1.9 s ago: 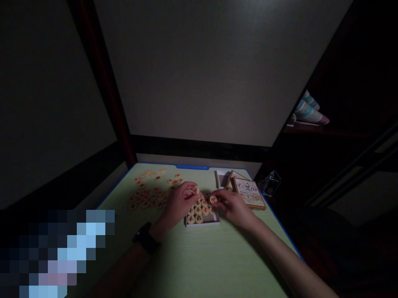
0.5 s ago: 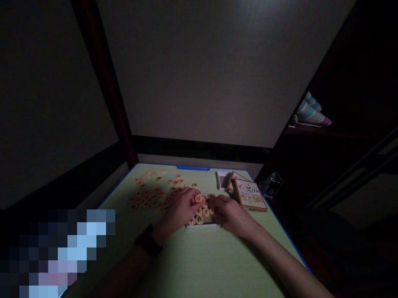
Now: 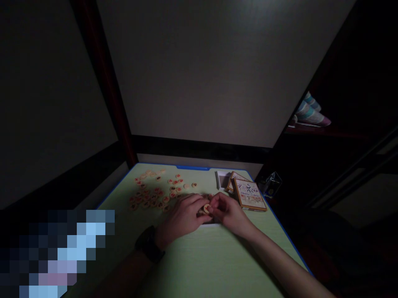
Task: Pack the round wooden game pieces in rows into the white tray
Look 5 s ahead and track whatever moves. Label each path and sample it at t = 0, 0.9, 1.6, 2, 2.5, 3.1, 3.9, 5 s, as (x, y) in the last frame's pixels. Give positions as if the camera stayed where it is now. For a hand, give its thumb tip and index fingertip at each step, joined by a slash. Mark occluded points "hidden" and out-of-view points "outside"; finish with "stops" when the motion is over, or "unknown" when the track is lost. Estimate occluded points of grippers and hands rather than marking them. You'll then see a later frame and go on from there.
left hand: (209, 216)/(211, 207) (202, 212)/(206, 218) (165, 197)/(164, 197) (165, 199)/(164, 201) (181, 197)/(181, 199) (191, 200)/(186, 206) (145, 169)/(146, 176) (164, 187)/(164, 191)
right hand: (206, 208)/(211, 208) (218, 221)/(212, 227) (216, 210)/(211, 215) (217, 205)/(211, 210) (210, 206)/(208, 210) (211, 215)/(214, 216) (210, 216)/(210, 221) (212, 202)/(214, 209)

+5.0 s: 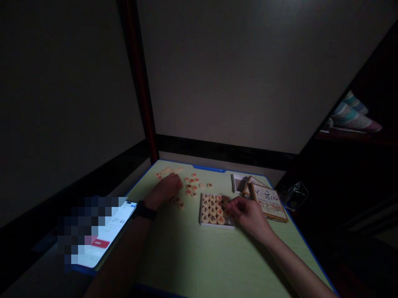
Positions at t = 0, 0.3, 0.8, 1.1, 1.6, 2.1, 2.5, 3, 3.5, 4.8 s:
round wooden game piece: hidden (216, 202) (222, 213) (222, 214) (220, 218) hidden hidden hidden hidden hidden
round wooden game piece: hidden (227, 202) (232, 209) (230, 210) (226, 217) hidden hidden hidden hidden hidden
left hand: (182, 184)/(181, 187) (214, 204)/(215, 203) (223, 218)/(224, 218) (222, 218)/(224, 218) (219, 218)/(223, 221) (220, 220)/(223, 224) (212, 208)/(216, 210) (174, 185)/(173, 186) (175, 179)/(175, 181) (210, 195)/(212, 198)
right hand: (227, 204)/(229, 211) (224, 203)/(224, 202) (232, 208)/(223, 209) (231, 214)/(229, 218) (228, 226)/(227, 221) (229, 227)/(226, 220) (235, 227)/(227, 227) (227, 212)/(228, 218) (228, 207)/(227, 213) (228, 226)/(229, 228)

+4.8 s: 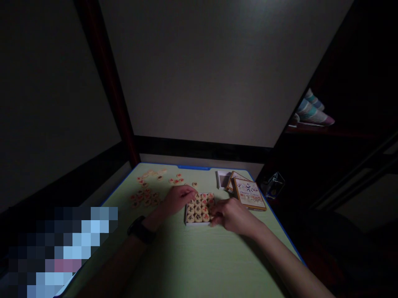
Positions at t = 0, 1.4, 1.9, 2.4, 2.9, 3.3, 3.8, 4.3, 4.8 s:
printed box lid: (249, 194) (245, 196) (236, 198) (202, 203) (202, 204) (202, 206) (201, 209) (204, 209) (204, 208)
left hand: (194, 195)/(196, 197) (186, 196)/(185, 205) (186, 192)/(185, 202) (188, 190)/(184, 205) (189, 194)/(185, 204) (189, 197)/(189, 194) (189, 202)/(193, 194) (188, 188)/(199, 183) (182, 190)/(189, 189)
right hand: (213, 222)/(214, 224) (249, 194)/(255, 198) (241, 199)/(247, 203) (206, 195)/(213, 198) (209, 193)/(209, 192) (208, 198)/(210, 193) (202, 225)/(200, 194) (202, 227)/(195, 209) (201, 225)/(195, 208)

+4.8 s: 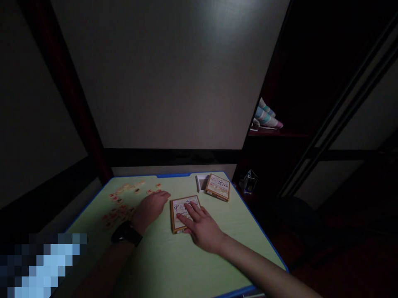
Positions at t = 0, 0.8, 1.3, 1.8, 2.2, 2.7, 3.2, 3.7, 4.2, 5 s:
printed box lid: (186, 214) (183, 190) (184, 187) stops
printed box lid: (218, 187) (218, 187) (218, 187) (218, 187) (221, 187) (226, 189) (206, 229) (220, 201) (214, 191) (214, 192)
white tray: (202, 183) (202, 183) (202, 183) (202, 183) (204, 182) (205, 186) (180, 234) (185, 234) stops
round wooden game piece: hidden hidden (169, 194) (171, 198) (170, 205) (168, 202) (168, 200) (174, 207) (171, 204) hidden
left hand: (163, 200)/(170, 198) (160, 202)/(165, 201) (165, 194)/(168, 190) (171, 199)/(174, 192) (172, 208)/(175, 200) (169, 204)/(173, 201) (172, 203)/(173, 198) (174, 213)/(181, 204) (174, 209)/(175, 203) (170, 209)/(167, 206)
right hand: (184, 232)/(177, 216) (177, 201)/(175, 190) (173, 200)/(171, 188) (170, 201)/(168, 196) (194, 197)/(194, 185) (209, 195)/(207, 194) (180, 256)/(183, 251) (230, 186)/(227, 185) (225, 182)/(225, 184) (192, 211)/(191, 217)

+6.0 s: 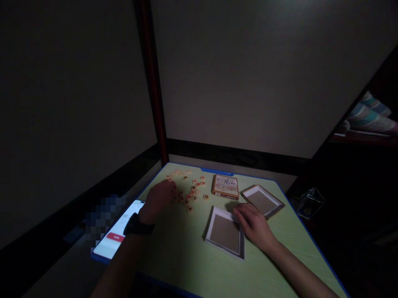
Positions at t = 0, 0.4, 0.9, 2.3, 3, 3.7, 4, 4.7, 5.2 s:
round wooden game pieces: hidden hidden (197, 188) (197, 190) (203, 188) (205, 191) (204, 196) stops
left hand: (174, 190)/(175, 192) (178, 192)/(181, 192) (191, 186)/(197, 184) (199, 192)/(193, 194) (176, 177)/(178, 179) (193, 202)/(196, 199) (184, 189)/(186, 189) (180, 187)/(181, 189) (171, 180)/(172, 181)
right hand: (236, 211)/(231, 212) (203, 193)/(197, 194) (200, 190)/(195, 188) (201, 197)/(196, 188) (202, 190)/(199, 191) (207, 196)/(202, 195) (205, 200)/(202, 199) (203, 196)/(198, 196) (202, 196)/(197, 197)

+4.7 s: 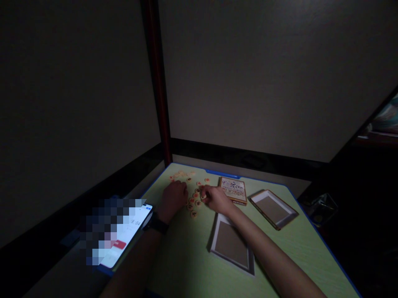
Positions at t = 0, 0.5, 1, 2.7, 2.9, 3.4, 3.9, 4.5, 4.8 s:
round wooden game pieces: (205, 196) (206, 198) (212, 197) hidden hidden hidden (200, 181) (213, 182) (213, 183)
left hand: (183, 190)/(185, 192) (174, 182)/(175, 182) (168, 184)/(170, 184) (172, 190)/(178, 186) (174, 189)/(179, 187) (180, 185)/(183, 184) (199, 186)/(201, 183) (190, 186)/(191, 184) (188, 188)/(189, 188)
right hand: (208, 200)/(202, 199) (206, 200)/(200, 201) (215, 197)/(205, 193) (193, 176)/(189, 176) (190, 176)/(188, 178) (192, 178)/(188, 179) (196, 183)/(196, 180) (212, 180)/(211, 179) (209, 182)/(210, 180)

